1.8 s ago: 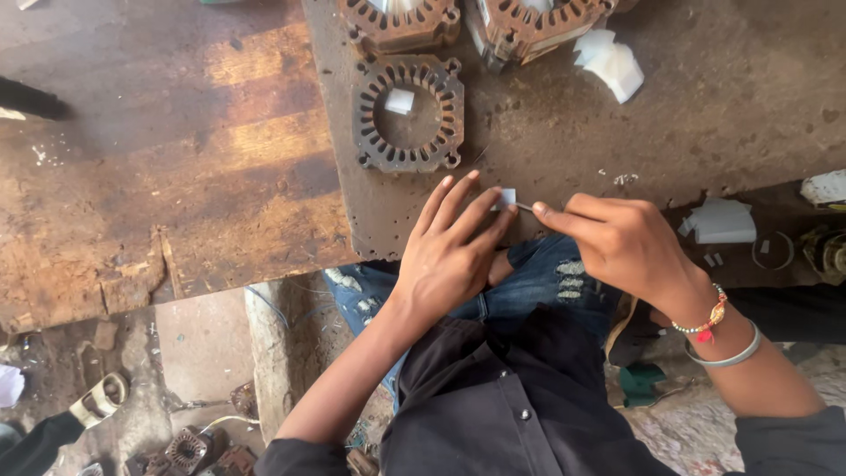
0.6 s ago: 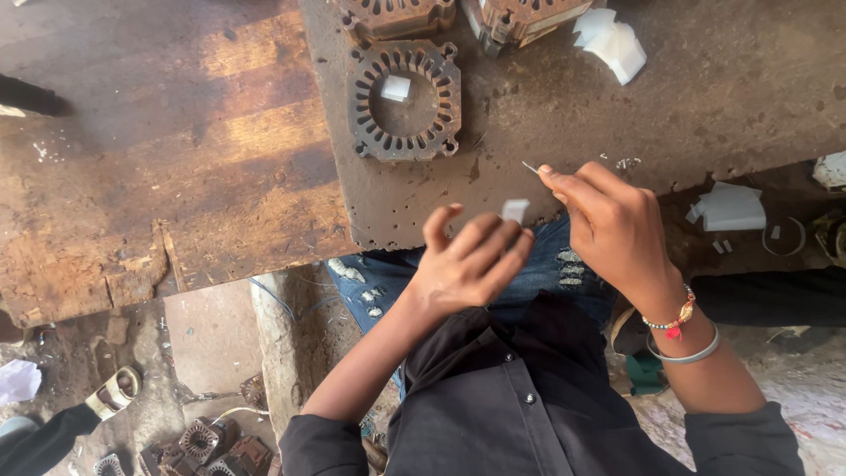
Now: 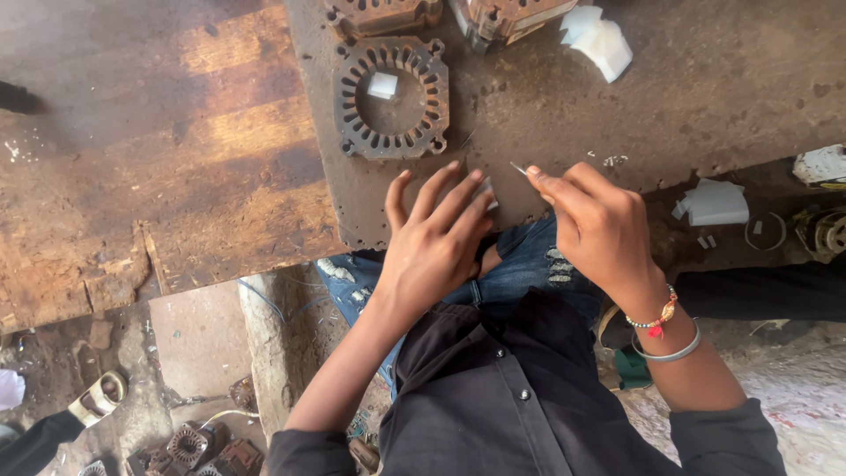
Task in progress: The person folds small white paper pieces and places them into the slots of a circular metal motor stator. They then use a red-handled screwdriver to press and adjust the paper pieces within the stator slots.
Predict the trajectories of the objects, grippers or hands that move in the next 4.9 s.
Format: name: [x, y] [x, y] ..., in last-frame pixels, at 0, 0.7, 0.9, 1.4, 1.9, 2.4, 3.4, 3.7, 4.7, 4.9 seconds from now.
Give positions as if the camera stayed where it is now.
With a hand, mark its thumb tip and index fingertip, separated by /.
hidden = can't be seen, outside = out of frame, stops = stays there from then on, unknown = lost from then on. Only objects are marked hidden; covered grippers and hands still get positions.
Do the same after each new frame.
red-handled screwdriver: [526, 173] [529, 171] [570, 171] [642, 171] [642, 165] [635, 170] [605, 196] [523, 180] [519, 180] [513, 198]
small white paper piece: hidden hidden hidden hidden hidden hidden [495, 172] [489, 185] [484, 197] [489, 196]
stack of white paper pieces: [599, 44] [599, 44] [599, 44] [599, 44] [603, 29] stops
left hand: [488, 234]/[485, 196] [493, 224]/[488, 208] [457, 196]/[456, 188] [545, 142]/[577, 87] [598, 82]/[613, 43] [590, 73]/[604, 51] [498, 239]/[493, 179] [498, 235]/[505, 191] [497, 205]/[492, 182] [512, 250]/[494, 198]
right hand: [548, 190]/[530, 169] [557, 187]/[538, 167] [573, 172]/[565, 151] [668, 149]/[660, 133] [658, 154]/[644, 145] [658, 148]/[642, 144] [600, 171]/[592, 156] [552, 198]/[528, 176] [553, 200]/[523, 176] [559, 213]/[523, 193]

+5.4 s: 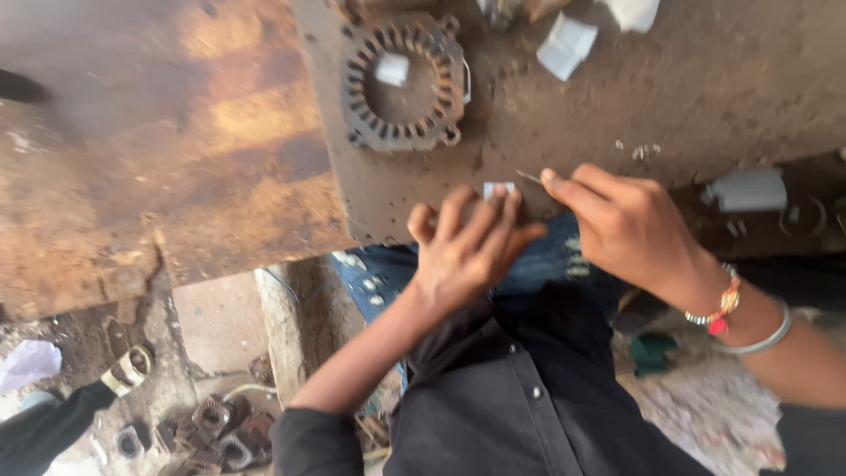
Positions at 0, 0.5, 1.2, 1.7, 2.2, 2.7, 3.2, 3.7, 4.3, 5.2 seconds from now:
red-handled screwdriver: [538, 180] [539, 178] [512, 188] [511, 192] [547, 177] [587, 160] [591, 160] [542, 185] [515, 177] [518, 196]
small white paper piece: [498, 192] [498, 187] [490, 185] [488, 190] [489, 195] [443, 134] [391, 65] stops
small white paper piece: hidden hidden hidden hidden hidden hidden [488, 58] [498, 181] [493, 174] [494, 187]
left hand: [532, 227]/[511, 193] [497, 209]/[491, 182] [503, 230]/[486, 188] [497, 215]/[492, 188] [505, 243]/[486, 202] [472, 77]/[447, 59] [493, 105]/[488, 80] [506, 237]/[512, 189] [511, 220]/[498, 178] [502, 222]/[505, 191]
right hand: [580, 201]/[543, 177] [568, 194]/[544, 173] [556, 209]/[522, 186] [556, 210]/[519, 187] [557, 188]/[532, 169] [592, 159]/[580, 140] [594, 162]/[585, 141] [569, 203]/[550, 176] [564, 212]/[523, 175] [580, 216]/[525, 190]

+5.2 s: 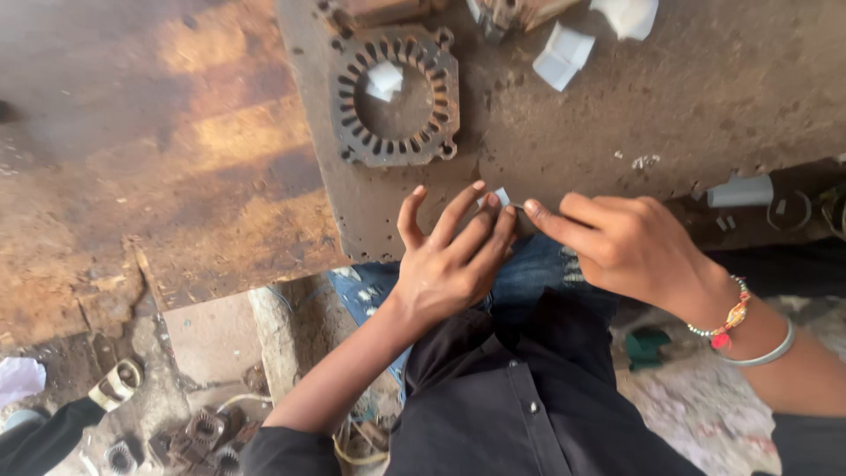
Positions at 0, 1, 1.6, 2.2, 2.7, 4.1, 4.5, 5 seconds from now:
red-handled screwdriver: [522, 208] [540, 182] [539, 187] [525, 193] [521, 198] [621, 187] [534, 190] [533, 184]
small white paper piece: [497, 200] [508, 234] [506, 194] [500, 194] [493, 197] [413, 81] stops
small white paper piece: hidden hidden hidden hidden hidden [531, 113] [502, 188] [504, 191]
left hand: [506, 235]/[509, 205] [508, 227]/[519, 204] [517, 240]/[512, 195] [508, 245]/[501, 205] [507, 234]/[506, 202] [516, 170]/[535, 120] [516, 243]/[516, 190] [508, 247]/[509, 199]
right hand: [586, 228]/[530, 202] [570, 204]/[546, 175] [579, 208]/[548, 183] [580, 213]/[535, 187] [578, 219]/[531, 195] [624, 182]/[616, 159] [573, 206]/[539, 183] [576, 209]/[538, 180]

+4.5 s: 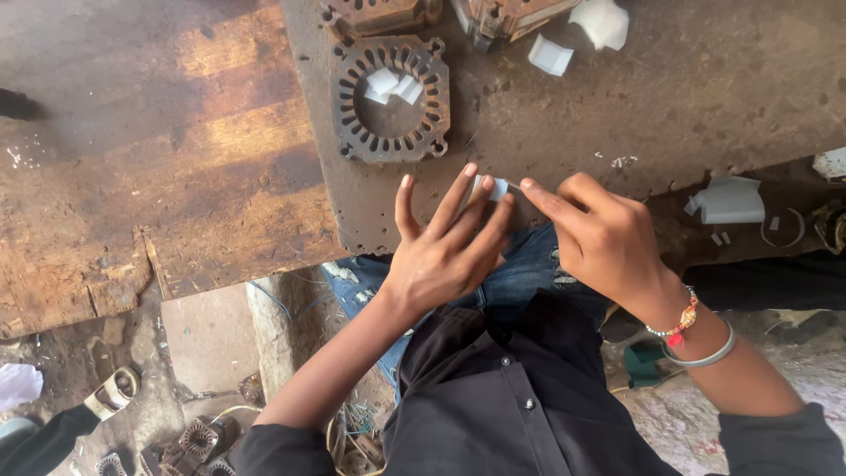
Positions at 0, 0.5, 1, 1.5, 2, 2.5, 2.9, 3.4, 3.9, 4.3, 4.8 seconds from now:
red-handled screwdriver: [520, 188] [519, 184] [511, 194] [511, 193] [524, 183] [510, 208] [514, 198] [511, 199] [522, 185] [572, 174] [587, 170]
small white paper piece: [490, 188] [493, 191] [488, 193] [491, 197] [504, 218] [488, 202] [489, 201] [491, 197] [497, 199] [410, 90] [380, 117]
left hand: [505, 240]/[504, 189] [497, 244]/[497, 197] [490, 244]/[498, 203] [492, 228]/[493, 198] [495, 224]/[497, 205] [489, 250]/[497, 215] [493, 245]/[489, 210] [502, 238]/[500, 202] [502, 239]/[497, 205] [404, 104]/[405, 80] [531, 161]/[534, 113]
right hand: [555, 204]/[523, 181] [559, 207]/[523, 179] [560, 220]/[517, 193] [563, 219]/[519, 192] [556, 204]/[526, 180] [566, 224]/[516, 202] [564, 216]/[518, 194] [562, 220]/[519, 196] [558, 203]/[531, 180] [577, 179]/[566, 156] [591, 176]/[584, 151]

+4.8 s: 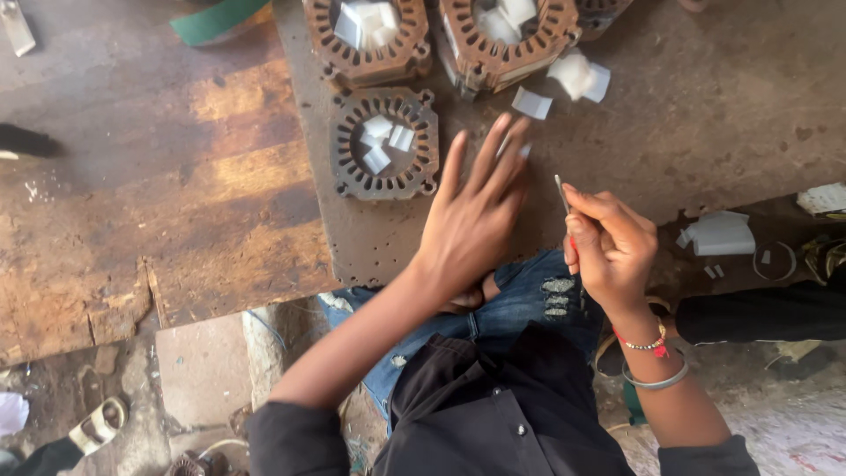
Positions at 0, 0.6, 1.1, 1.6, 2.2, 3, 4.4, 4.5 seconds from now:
red-handled screwdriver: [567, 209] [499, 231] [502, 216] [503, 218] [492, 216] [507, 218] [492, 249] [490, 247]
small white paper piece: [521, 151] [477, 221] [488, 249] [483, 236] [477, 222] [470, 224] [473, 241] [471, 243]
left hand: [517, 199]/[518, 156] [477, 266]/[479, 227] [486, 280]/[489, 260] [477, 250]/[489, 214] [473, 263]/[481, 222] [474, 236]/[466, 216] [479, 275]/[478, 252] [477, 268]/[478, 250]
right hand: [571, 215]/[564, 191] [550, 260]/[502, 228] [538, 242]/[507, 213] [533, 243]/[506, 214] [533, 240]/[496, 211] [540, 236]/[513, 213] [549, 263]/[500, 245] [546, 260]/[499, 239]

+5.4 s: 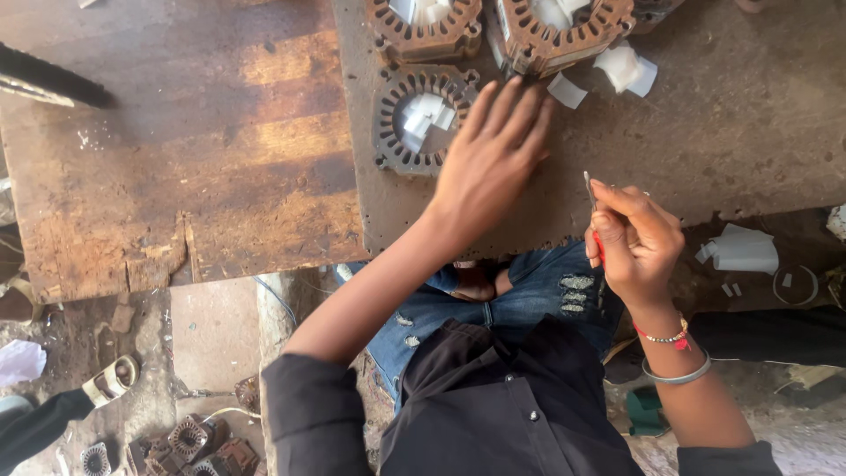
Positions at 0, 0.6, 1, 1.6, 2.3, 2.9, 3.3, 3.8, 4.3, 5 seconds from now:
red-handled screwdriver: [594, 209] [597, 213] [556, 208] [532, 198] [525, 229] [531, 207] [533, 202] [519, 207] [523, 203] [515, 210]
small white paper piece: [567, 91] [546, 105] [507, 206] [497, 201] [496, 216] [503, 214] [507, 213] [502, 205] [501, 208] [499, 213]
left hand: [538, 146]/[549, 96] [537, 149]/[544, 97] [507, 267]/[514, 207] [515, 255]/[510, 202] [512, 252]/[508, 227] [485, 259]/[507, 222] [515, 234]/[508, 207] [504, 255]/[496, 211] [500, 234]/[502, 214] [514, 246]/[502, 213]
right hand: [595, 210]/[592, 184] [599, 214]/[596, 192] [580, 232]/[563, 205] [566, 219]/[538, 195] [572, 247]/[536, 225] [557, 224]/[540, 208] [559, 222]/[539, 203] [559, 230]/[525, 205] [552, 226]/[529, 201] [554, 234]/[527, 208]

